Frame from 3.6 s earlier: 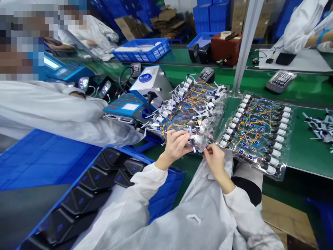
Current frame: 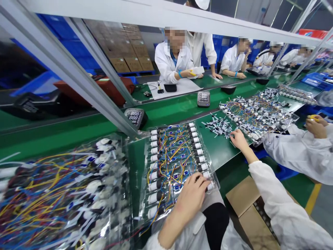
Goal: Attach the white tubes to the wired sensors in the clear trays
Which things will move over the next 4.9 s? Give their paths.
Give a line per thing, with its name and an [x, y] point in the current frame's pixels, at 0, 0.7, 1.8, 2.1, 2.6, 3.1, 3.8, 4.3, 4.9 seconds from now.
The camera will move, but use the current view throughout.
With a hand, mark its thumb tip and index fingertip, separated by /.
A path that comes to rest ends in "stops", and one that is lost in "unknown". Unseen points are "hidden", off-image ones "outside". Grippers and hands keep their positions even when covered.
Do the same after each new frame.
white tube with black connector: [232, 135] [219, 156] [227, 190] [225, 190] [222, 192] [223, 189] [222, 190] [219, 187] [221, 183]
right hand: [231, 135]/[230, 135] [222, 158]/[215, 154] [217, 190]/[218, 189] [216, 191]/[215, 193] [213, 190]/[212, 192] [212, 189]/[211, 190] [210, 188]/[210, 191] [208, 187]/[210, 191] [224, 165]/[222, 160]

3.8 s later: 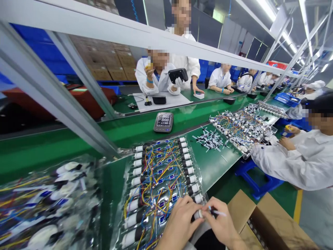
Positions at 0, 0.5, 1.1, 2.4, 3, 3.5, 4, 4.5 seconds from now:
white tube with black connector: hidden hidden hidden [213, 170] [216, 173] [213, 198] stops
left hand: [200, 218]/[205, 211] [200, 218]/[203, 210] [198, 206]/[203, 198] [195, 205]/[199, 198] [197, 204]/[198, 193] stops
right hand: [203, 212]/[204, 215] [201, 211]/[203, 216] [217, 183]/[214, 176] [218, 171]/[219, 172] [216, 181]/[216, 178] [202, 198]/[202, 199] [200, 199]/[203, 201] [200, 201]/[202, 203]

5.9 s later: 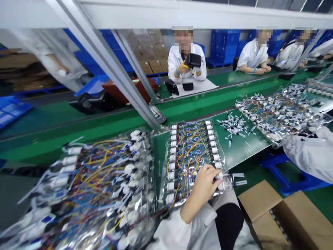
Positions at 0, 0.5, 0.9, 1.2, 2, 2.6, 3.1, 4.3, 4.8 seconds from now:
white tube with black connector: hidden hidden [230, 142] [231, 143] [231, 165] [228, 165] [228, 168] [234, 166] [234, 166]
white tube with black connector: hidden hidden hidden hidden hidden hidden hidden [230, 134] [243, 143]
left hand: [222, 182]/[224, 174] [224, 182]/[224, 175] [214, 176]/[224, 168] [216, 172]/[223, 165] [218, 171]/[219, 163] [218, 171]/[219, 164] [218, 170]/[220, 165] outside [218, 172]/[220, 164]

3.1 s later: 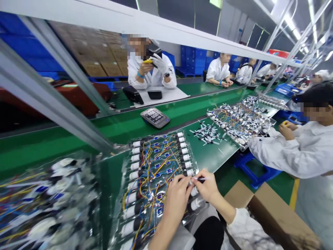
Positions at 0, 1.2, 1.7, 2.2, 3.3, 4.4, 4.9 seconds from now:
white tube with black connector: [202, 179] [207, 175] stops
white tube with black connector: hidden [202, 142] [215, 149] [205, 153] [200, 171] [199, 171] [202, 167]
left hand: [191, 184]/[193, 177] outside [191, 187]/[194, 177] [189, 179]/[191, 175] [190, 181]/[192, 172] [192, 180]/[193, 172] [190, 167]/[190, 165]
right hand: [194, 179]/[195, 181] [203, 146]/[203, 145] [218, 153]/[217, 149] [200, 157]/[203, 157] [190, 172]/[196, 173] [193, 171]/[195, 173] [214, 155]/[214, 154]

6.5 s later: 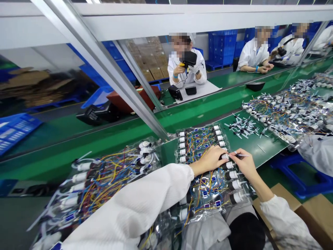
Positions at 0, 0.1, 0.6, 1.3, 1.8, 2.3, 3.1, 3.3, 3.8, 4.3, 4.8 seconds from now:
white tube with black connector: hidden hidden hidden hidden hidden [239, 137] [242, 153] [242, 138] [228, 150] stops
left hand: [229, 160]/[229, 155] [229, 161]/[229, 155] [229, 161]/[228, 155] [229, 162]/[229, 156] [230, 155]/[229, 151] [227, 154]/[225, 150] stops
right hand: [230, 155]/[232, 156] [230, 154]/[233, 156] [229, 156]/[232, 158] [229, 156]/[231, 157] [243, 143]/[237, 143] [242, 141]/[241, 143] [243, 151]/[242, 152] [247, 138]/[247, 138] [227, 149]/[226, 149] stops

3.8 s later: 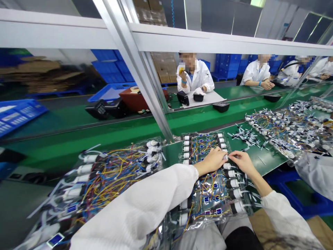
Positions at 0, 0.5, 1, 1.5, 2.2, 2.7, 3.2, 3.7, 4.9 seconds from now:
white tube with black connector: hidden hidden hidden hidden hidden hidden hidden [237, 140] [231, 149]
left hand: [228, 160]/[228, 158] [228, 160]/[228, 156] [228, 160]/[228, 157] [228, 160]/[228, 156] [228, 161]/[228, 157] [229, 162]/[229, 154] [226, 155]/[228, 152] [226, 154]/[226, 150] [226, 153]/[225, 148]
right hand: [229, 157]/[228, 157] [230, 157]/[228, 157] [230, 157]/[229, 158] [230, 157]/[230, 159] [230, 157]/[230, 159] [234, 155]/[231, 150] [238, 152]/[235, 148] [238, 142]/[237, 142] [229, 150]/[227, 151]

